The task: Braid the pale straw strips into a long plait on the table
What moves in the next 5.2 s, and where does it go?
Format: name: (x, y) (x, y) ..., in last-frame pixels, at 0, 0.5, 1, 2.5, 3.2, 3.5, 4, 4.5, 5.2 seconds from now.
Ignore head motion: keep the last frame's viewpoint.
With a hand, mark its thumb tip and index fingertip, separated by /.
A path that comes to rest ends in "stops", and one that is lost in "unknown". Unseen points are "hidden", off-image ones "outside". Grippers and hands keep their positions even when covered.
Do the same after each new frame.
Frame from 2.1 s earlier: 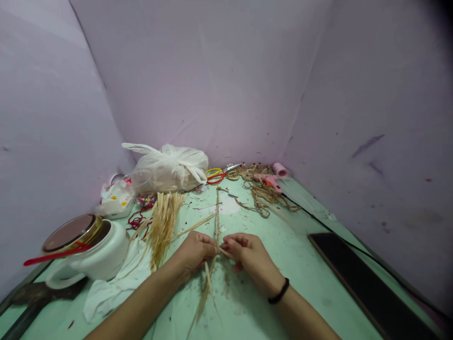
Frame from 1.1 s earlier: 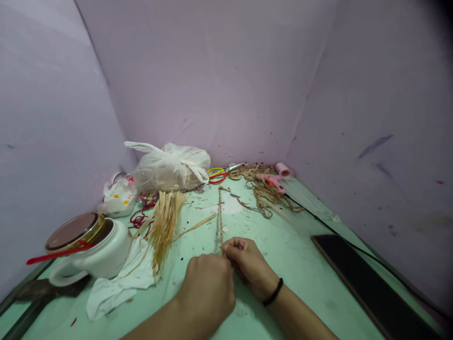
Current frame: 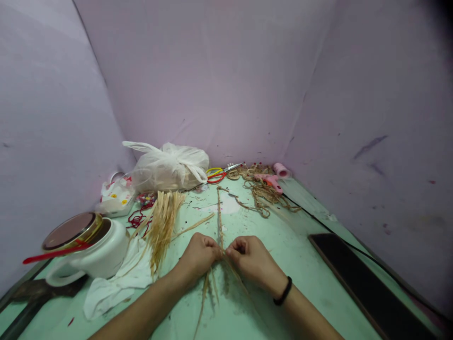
single pale straw strip: (193, 227) (193, 227) (193, 227) (193, 227) (193, 227) (193, 227) (193, 227) (194, 225) (187, 299)
left hand: (220, 255)/(219, 260) (221, 254)/(218, 257) (221, 255)/(216, 259) (219, 255)/(213, 258) (222, 255)/(219, 262) (225, 256)/(221, 261) (218, 262)/(214, 269) (207, 216)/(206, 218) (219, 257)/(207, 267)
right hand: (228, 252)/(228, 260) (227, 260)/(228, 269) (221, 252)/(225, 258) (226, 256)/(223, 258) (226, 268)/(223, 273) (229, 253)/(228, 259) (223, 256)/(227, 262) (223, 256)/(224, 260) (222, 254)/(224, 258)

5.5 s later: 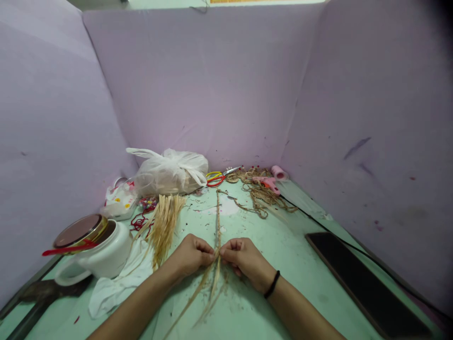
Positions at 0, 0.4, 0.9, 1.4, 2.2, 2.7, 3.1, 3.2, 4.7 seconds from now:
single pale straw strip: (193, 297) (168, 280) (183, 295) (205, 298) (243, 296) (245, 297) (242, 294) (239, 299) (248, 305)
left hand: (215, 259)/(212, 265) (199, 239)/(202, 244) (214, 258)/(212, 266) (219, 258)/(212, 265) (231, 250)/(222, 255) (221, 256)/(216, 259) (222, 253)/(217, 258) (223, 253)/(215, 258) (220, 259)/(220, 262)

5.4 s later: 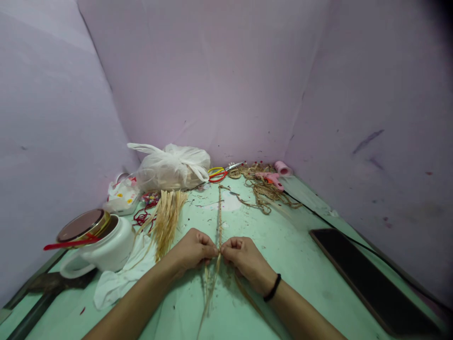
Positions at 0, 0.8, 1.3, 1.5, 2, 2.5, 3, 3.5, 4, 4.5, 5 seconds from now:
bundle of pale straw strips: (167, 222) (167, 222) (167, 223) (167, 223) (168, 223) (163, 223) (167, 243) (159, 233) stops
single pale straw strip: hidden hidden hidden hidden hidden hidden hidden hidden (141, 208) (168, 240) (177, 251)
left hand: (217, 253)/(215, 259) (215, 256)/(211, 264) (174, 218)/(173, 221) (176, 221)/(174, 227) (169, 204)/(163, 212) (164, 224)/(169, 216) (166, 225)/(169, 227) (178, 218)/(179, 220) (164, 187)/(165, 188) (200, 220)/(195, 224) (202, 229)/(199, 233)

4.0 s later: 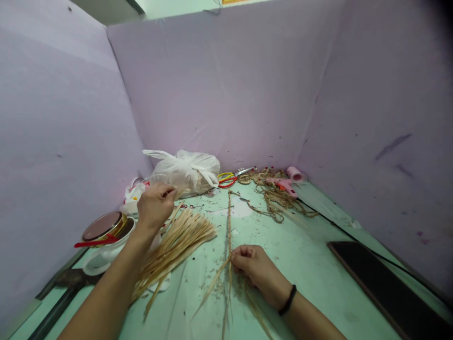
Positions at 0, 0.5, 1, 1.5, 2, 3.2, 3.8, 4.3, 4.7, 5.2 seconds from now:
single pale straw strip: (157, 212) (183, 244) (190, 255) (204, 283) (204, 283) (204, 283) (197, 291) (199, 289) (206, 299) (206, 300)
left hand: (176, 191)/(177, 192) (211, 225)/(206, 229) (212, 235)/(210, 238) (202, 225)/(200, 230) (209, 245)/(210, 250) (198, 235)/(200, 234) (222, 263)/(221, 266) (229, 260)/(224, 264) (225, 263)/(224, 265) (228, 254)/(222, 259)

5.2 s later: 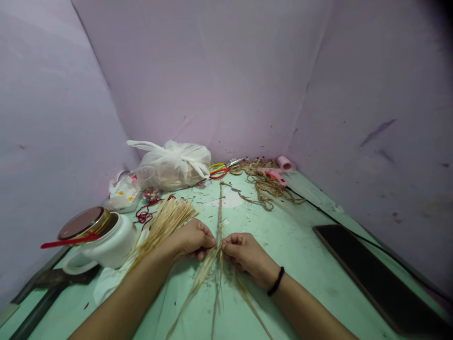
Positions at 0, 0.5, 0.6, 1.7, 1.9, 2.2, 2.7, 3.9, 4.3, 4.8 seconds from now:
single pale straw strip: (193, 292) (198, 282) (202, 282) (188, 287) (218, 297) (230, 297) (230, 293) hidden hidden hidden
left hand: (218, 244)/(213, 249) (217, 241)/(210, 246) (218, 243)/(211, 247) (218, 249)/(214, 252) (223, 247)/(214, 253) (233, 246)/(217, 249) (233, 248)/(218, 255) (223, 251)/(221, 254) (226, 254)/(224, 258) (217, 256)/(220, 262)
right hand: (222, 249)/(224, 252) (222, 250)/(224, 252) (223, 250)/(224, 252) (223, 250)/(223, 251) (222, 247)/(223, 251) (219, 246)/(223, 251) (223, 250)/(223, 252) (230, 264)/(227, 271) (234, 241)/(233, 243) (223, 251)/(226, 255)

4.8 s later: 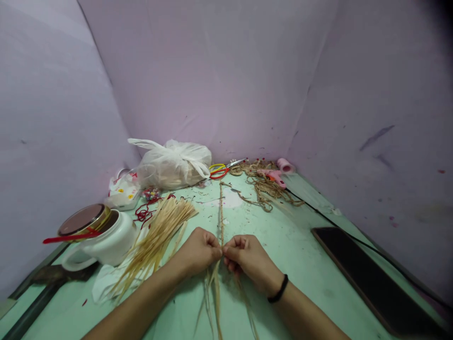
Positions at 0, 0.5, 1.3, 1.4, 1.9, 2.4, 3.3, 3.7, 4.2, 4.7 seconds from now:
left hand: (217, 256)/(219, 261) (219, 272)/(223, 269) (222, 256)/(219, 261) (220, 256)/(216, 261) (220, 258)/(217, 262) (218, 255)/(217, 257) (223, 273)/(225, 283) (223, 250)/(221, 261) (218, 263)/(216, 267) (220, 263)/(218, 265)
right hand: (222, 251)/(225, 255) (222, 253)/(224, 254) (224, 257)/(224, 259) (226, 256)/(225, 261) (225, 268)/(223, 278) (253, 243)/(247, 244) (222, 256)/(225, 259) (222, 262)/(223, 260) (226, 261)/(226, 268) (228, 289)/(231, 302)

